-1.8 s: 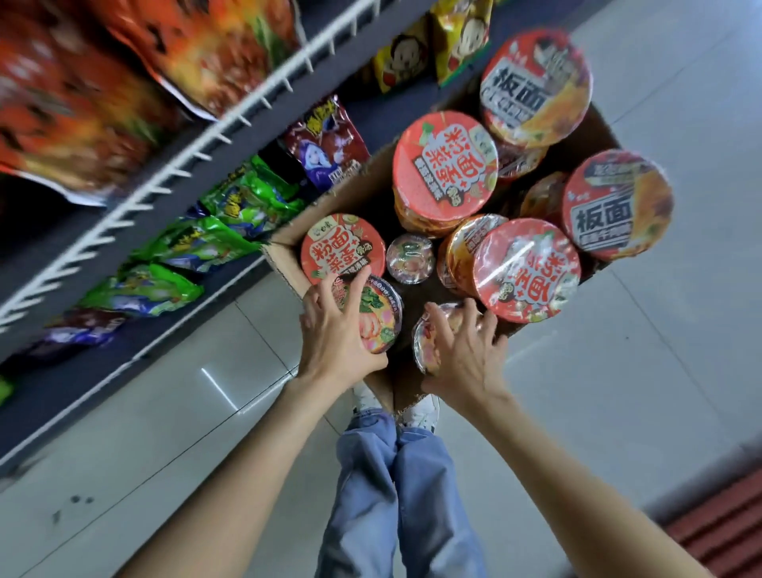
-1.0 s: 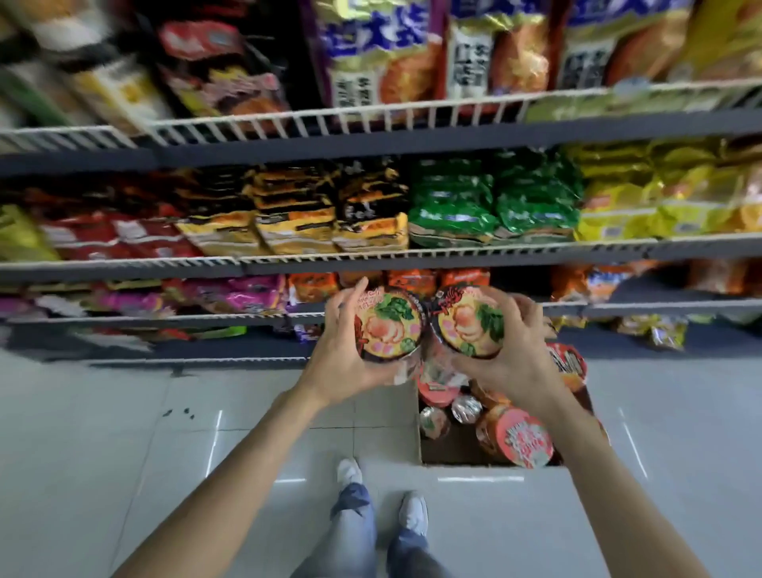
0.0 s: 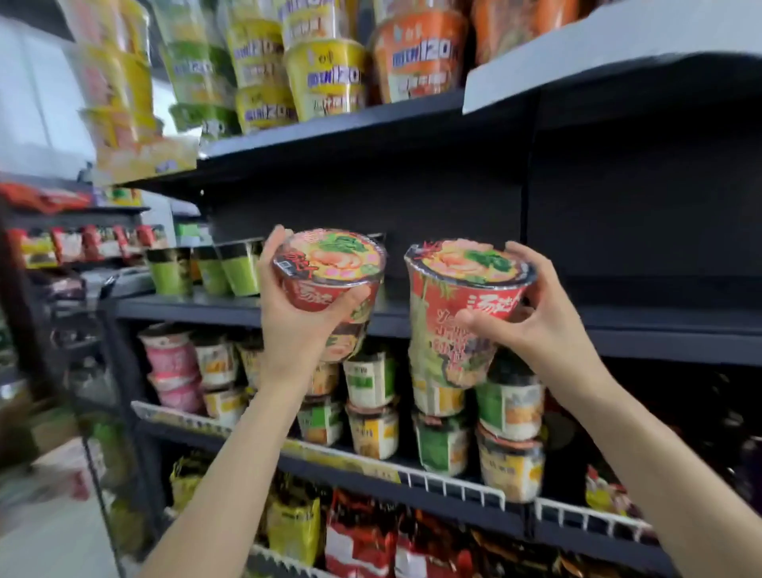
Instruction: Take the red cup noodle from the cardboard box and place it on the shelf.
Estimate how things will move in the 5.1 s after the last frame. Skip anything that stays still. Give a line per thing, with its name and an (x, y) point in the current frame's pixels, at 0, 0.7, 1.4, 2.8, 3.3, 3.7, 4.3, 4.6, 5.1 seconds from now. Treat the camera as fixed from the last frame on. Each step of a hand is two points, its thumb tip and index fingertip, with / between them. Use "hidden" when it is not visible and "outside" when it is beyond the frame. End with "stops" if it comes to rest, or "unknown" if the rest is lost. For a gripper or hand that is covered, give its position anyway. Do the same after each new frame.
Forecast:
small red and green noodle cup: (331, 290) (376, 268) (375, 264) hidden hidden hidden hidden hidden hidden
small red and green noodle cup: (464, 310) (415, 241) (413, 253) stops
left hand: (364, 285)/(291, 230) (387, 239)/(350, 224) (366, 253)/(345, 224) outside outside outside outside outside outside
right hand: (465, 325)/(501, 239) (400, 229)/(423, 206) (410, 241)/(404, 213) unknown

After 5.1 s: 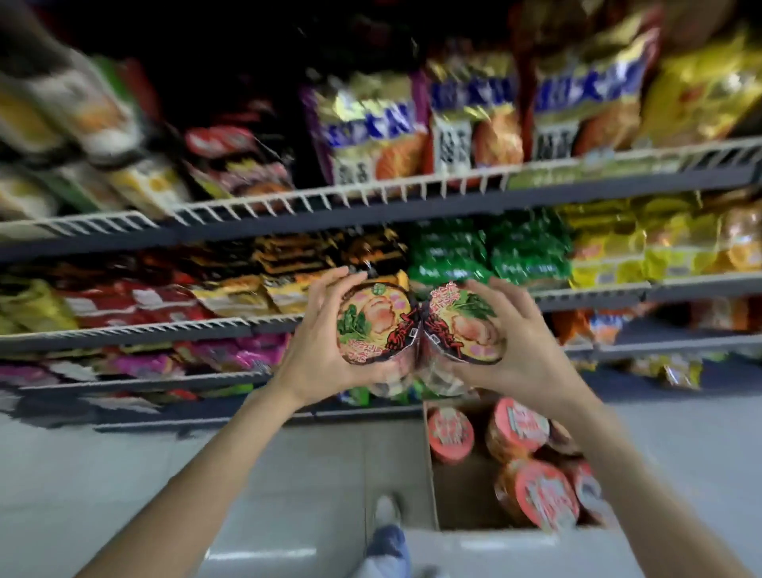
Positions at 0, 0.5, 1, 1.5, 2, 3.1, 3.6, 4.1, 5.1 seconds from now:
small red and green noodle cup: (377, 331) outside outside outside outside hidden hidden hidden hidden
small red and green noodle cup: (461, 334) outside outside outside outside stops
pink-red noodle bowl: (520, 425) (520, 425) (520, 425) (520, 425) (520, 425) (520, 425) (520, 425) (517, 412) (504, 423)
pink-red noodle bowl: (545, 495) (545, 495) (545, 495) (545, 495) (545, 495) (545, 495) (545, 495) (539, 487) (574, 421)
left hand: (398, 364)/(369, 277) outside outside outside outside (449, 441)/(454, 433) (527, 449)/(524, 444) (513, 424)/(488, 421) (503, 432)/(474, 416)
right hand: (439, 367)/(463, 281) outside outside outside outside (560, 523)/(558, 498) (629, 494)/(633, 466) (533, 474)/(532, 448) (586, 418)/(580, 397)

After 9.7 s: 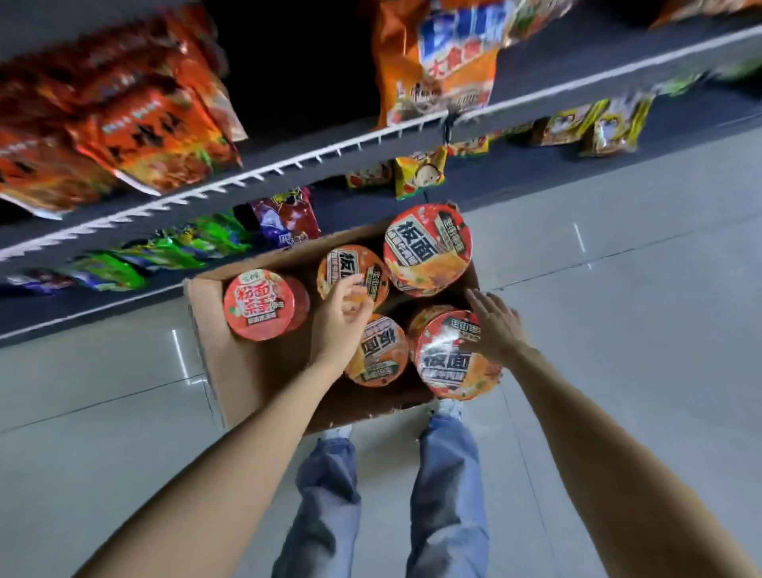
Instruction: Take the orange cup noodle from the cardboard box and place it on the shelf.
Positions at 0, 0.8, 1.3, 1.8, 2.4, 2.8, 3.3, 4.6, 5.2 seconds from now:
red noodle bowl with black lettering: (427, 249) (401, 270) (393, 375) hidden hidden hidden hidden hidden hidden
red noodle bowl with black lettering: (458, 354) (485, 340) hidden hidden hidden hidden hidden hidden hidden
left hand: (371, 298)/(365, 278) (381, 282)/(357, 247) (411, 416)/(278, 252) unknown
right hand: (456, 343)/(467, 289) (506, 353)/(506, 303) unknown

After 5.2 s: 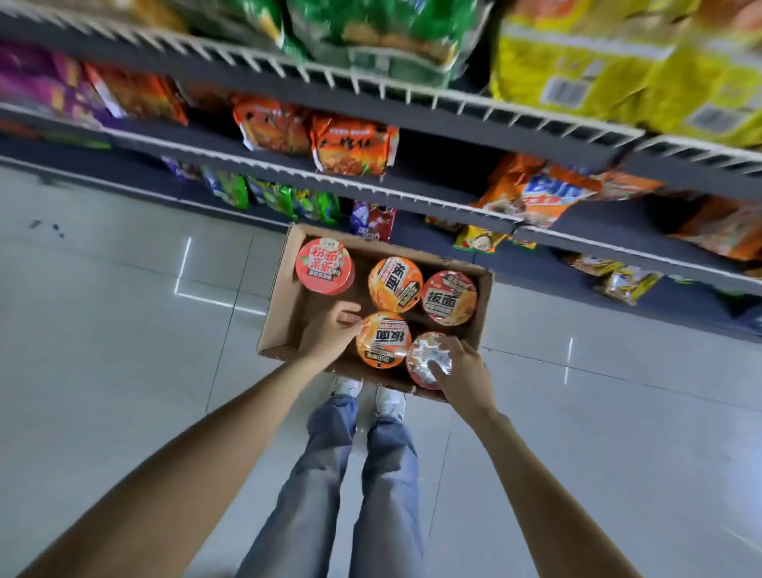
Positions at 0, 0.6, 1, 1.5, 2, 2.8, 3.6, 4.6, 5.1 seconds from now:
orange noodle bowl: (383, 340) (383, 340) (381, 343) (361, 343) (337, 304) hidden hidden hidden hidden
orange noodle bowl: (395, 285) (388, 285) (382, 287) (379, 283) (382, 287) hidden hidden hidden hidden
left hand: (364, 323)/(362, 312) (365, 327)/(349, 313) (368, 340)/(359, 324) (348, 338)/(339, 322) (327, 303)/(316, 291) unknown
right hand: (432, 360)/(438, 336) (393, 295)/(413, 263) (388, 285)/(397, 263) (393, 282)/(399, 266) (412, 294)/(415, 263) unknown

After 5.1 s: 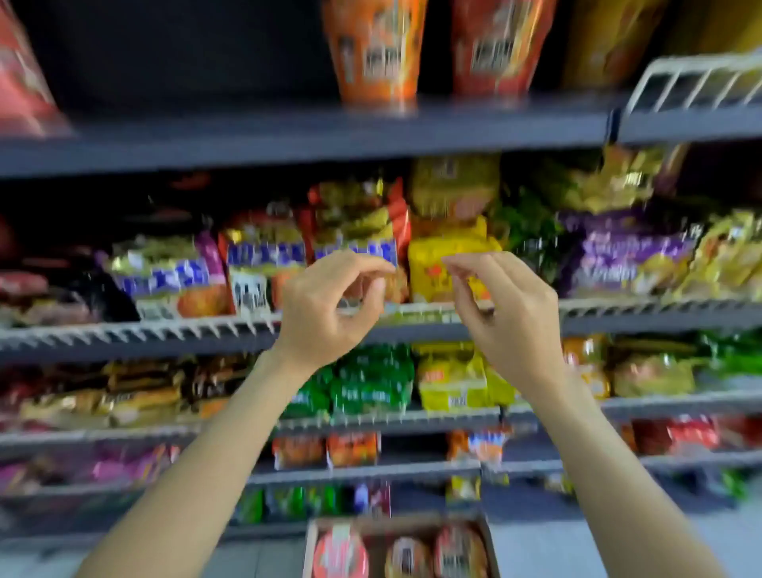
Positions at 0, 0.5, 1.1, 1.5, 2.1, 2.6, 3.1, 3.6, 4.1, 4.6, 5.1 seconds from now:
red noodle bowl with black lettering: outside outside outside outside outside outside (378, 557) (303, 444) outside (221, 42) (244, 48)
red noodle bowl with black lettering: (460, 553) (460, 553) (460, 553) (459, 574) (450, 568) (445, 558) (413, 471) (376, 299) outside outside outside
left hand: (381, 264)/(391, 264) (402, 576)/(408, 558) outside outside outside (385, 575)/(367, 567) (356, 512)/(345, 499) (360, 472)/(241, 332) (203, 68)/outside (253, 43)/(220, 31) (284, 47)/(194, 27)
right hand: (456, 268)/(447, 258) outside outside/(464, 565) outside/(469, 539) (453, 572)/(463, 546) (460, 566)/(456, 522) (409, 562)/(421, 477) (366, 386)/(392, 285) outside outside outside

